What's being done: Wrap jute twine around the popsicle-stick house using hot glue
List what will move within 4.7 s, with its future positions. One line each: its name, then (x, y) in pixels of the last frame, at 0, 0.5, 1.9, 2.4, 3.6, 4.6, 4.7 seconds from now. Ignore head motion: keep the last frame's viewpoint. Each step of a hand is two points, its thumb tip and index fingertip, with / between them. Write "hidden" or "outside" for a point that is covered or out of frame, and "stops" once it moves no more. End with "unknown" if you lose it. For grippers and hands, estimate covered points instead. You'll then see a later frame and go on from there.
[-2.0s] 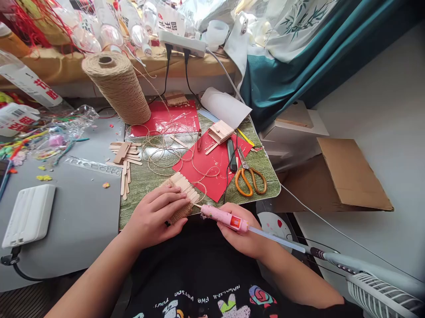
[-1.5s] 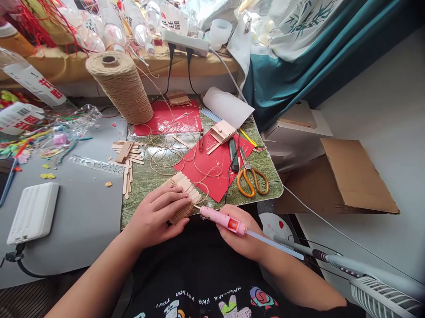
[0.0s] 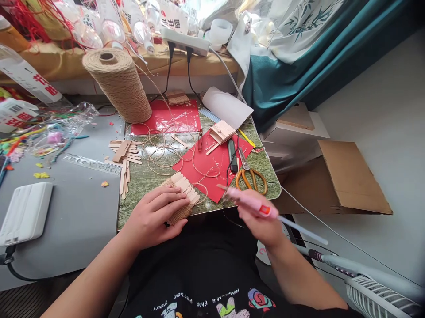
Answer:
pink hot glue gun: (256, 204) (270, 151) (265, 150) stops
loose jute twine strand: (197, 170) (197, 170) (205, 176) (203, 175) (191, 167) stops
right hand: (238, 206)/(235, 201) (263, 152)/(261, 144) (201, 216)/(198, 217) (200, 214)/(197, 214) (188, 200)/(186, 200) (192, 203)/(186, 197) (192, 203)/(186, 197)

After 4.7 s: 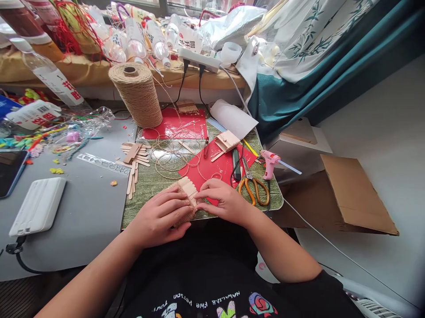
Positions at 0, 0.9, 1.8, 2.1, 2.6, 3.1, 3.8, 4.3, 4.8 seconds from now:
loose jute twine strand: (201, 172) (196, 170) (195, 168) (195, 168) (190, 163) (182, 165) (181, 162) (182, 161) (184, 161)
left hand: (187, 221)/(198, 210) (181, 221)/(193, 211) (180, 222)/(196, 214) (180, 222)/(195, 215) (179, 223)/(196, 217) (178, 222)/(194, 216) (175, 219)/(195, 211) (180, 218)/(195, 209) (190, 190)/(183, 170)
right hand: (198, 207)/(193, 200) (194, 211)/(194, 203) (188, 208)/(193, 204) (189, 207)/(192, 203) (189, 193)/(188, 195) (186, 183)/(187, 180) (184, 178)/(192, 177) stops

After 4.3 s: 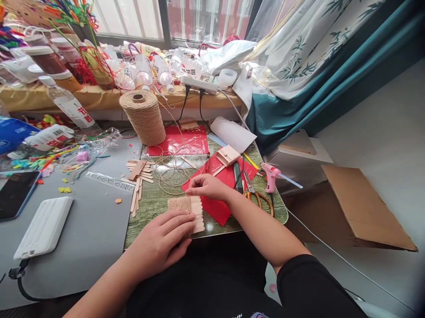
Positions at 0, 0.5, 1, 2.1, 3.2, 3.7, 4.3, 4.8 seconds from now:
twine-wrapped popsicle-stick house: (186, 213) (186, 217) (178, 221) (160, 214) (166, 207) (162, 202) (175, 214) (191, 224)
loose jute twine strand: (185, 178) (187, 178) (184, 184) (189, 184) (202, 186) (204, 191) stops
left hand: (184, 238)/(198, 228) (193, 208)/(186, 187) (178, 209)/(181, 200) (147, 197)/(157, 187) (147, 206)/(151, 185) (140, 201)/(149, 183) (162, 219)/(157, 208) (197, 214)/(202, 204)
right hand: (185, 194)/(192, 193) (186, 193)/(193, 192) (182, 198)/(188, 197) (190, 203)/(178, 198) (195, 211)/(188, 199) (192, 224)/(184, 205) (201, 215)/(199, 212) (202, 216)/(200, 213)

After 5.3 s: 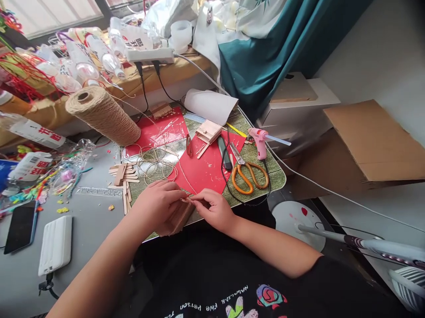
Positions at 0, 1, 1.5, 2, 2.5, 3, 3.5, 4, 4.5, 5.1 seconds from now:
pink hot glue gun: (260, 140) (260, 140) (260, 140) (259, 139) (266, 135) (221, 207) (215, 214) stops
twine-wrapped popsicle-stick house: (176, 216) (170, 222) (171, 223) (174, 224) (174, 228) stops
left hand: (182, 199)/(185, 200) (170, 210)/(174, 208) (175, 211)/(176, 211) (177, 213)/(179, 210) (176, 214)/(181, 212) stops
right hand: (194, 202)/(189, 201) (192, 210)/(186, 209) (206, 190)/(202, 184) (263, 153)/(276, 148) (257, 145)/(259, 138) (214, 217)/(203, 208) (211, 226)/(212, 226) (209, 227)/(207, 226) (208, 225)/(215, 228) (211, 225)/(208, 226)

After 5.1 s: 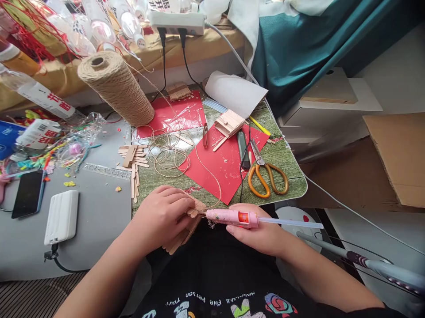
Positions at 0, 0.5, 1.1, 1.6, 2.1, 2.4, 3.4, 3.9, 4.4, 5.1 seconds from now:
pink hot glue gun: (234, 217) (300, 150) (286, 134) (285, 136) stops
twine-wrapped popsicle-stick house: (184, 224) (183, 224) (184, 223) (182, 224) (182, 224) (183, 224) (178, 221) (174, 201) (164, 206) (163, 203)
loose jute twine strand: (209, 171) (209, 171) (209, 171) (209, 171) (212, 171) (209, 175) (208, 177) (206, 180) (202, 182) (190, 189)
left hand: (190, 210)/(194, 210) (191, 206)/(190, 206) (191, 205)/(189, 205) (190, 205)/(188, 205) (190, 204)/(189, 205) (189, 204)/(188, 204) (189, 205)/(191, 207) (172, 216)/(185, 200) (179, 221)/(140, 207) (159, 208)/(149, 190)
right hand: (227, 227)/(223, 227) (288, 151)/(286, 142) (277, 137)/(277, 128) (285, 157)/(297, 149) (205, 209)/(198, 204) (206, 210)/(195, 204) (205, 215)/(196, 212) (194, 226)/(189, 220) (192, 227)/(186, 203) (183, 232)/(178, 226)

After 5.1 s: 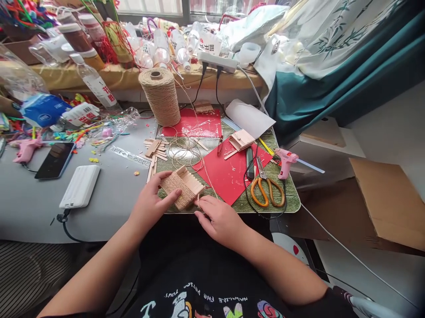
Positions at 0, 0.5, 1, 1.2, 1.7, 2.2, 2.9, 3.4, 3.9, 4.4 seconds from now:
twine-wrapped popsicle-stick house: (182, 187) (179, 187) (184, 187) (185, 186) (187, 186) (187, 184) (191, 184) (189, 183) (184, 201) (184, 196)
loose jute twine strand: (209, 179) (202, 169) (201, 165) (202, 163) (204, 164) (205, 163) (212, 178) (207, 166) (202, 169) (201, 167)
left hand: (180, 189)/(172, 174) (188, 197)/(180, 171) (194, 195)/(189, 175) (194, 195)/(189, 175) (193, 198)/(191, 175) (192, 196)/(192, 174) (194, 195)/(193, 174) (180, 184)/(177, 171) (177, 189)/(182, 188) (177, 189)/(185, 183)
right hand: (197, 212)/(193, 207) (196, 193)/(194, 195) (191, 189)/(190, 192) (192, 187)/(191, 189) (197, 187)/(197, 189) (197, 187)/(196, 189) (202, 201)/(199, 203) (203, 192)/(194, 187) (196, 195)/(187, 194) (198, 192)/(190, 190)

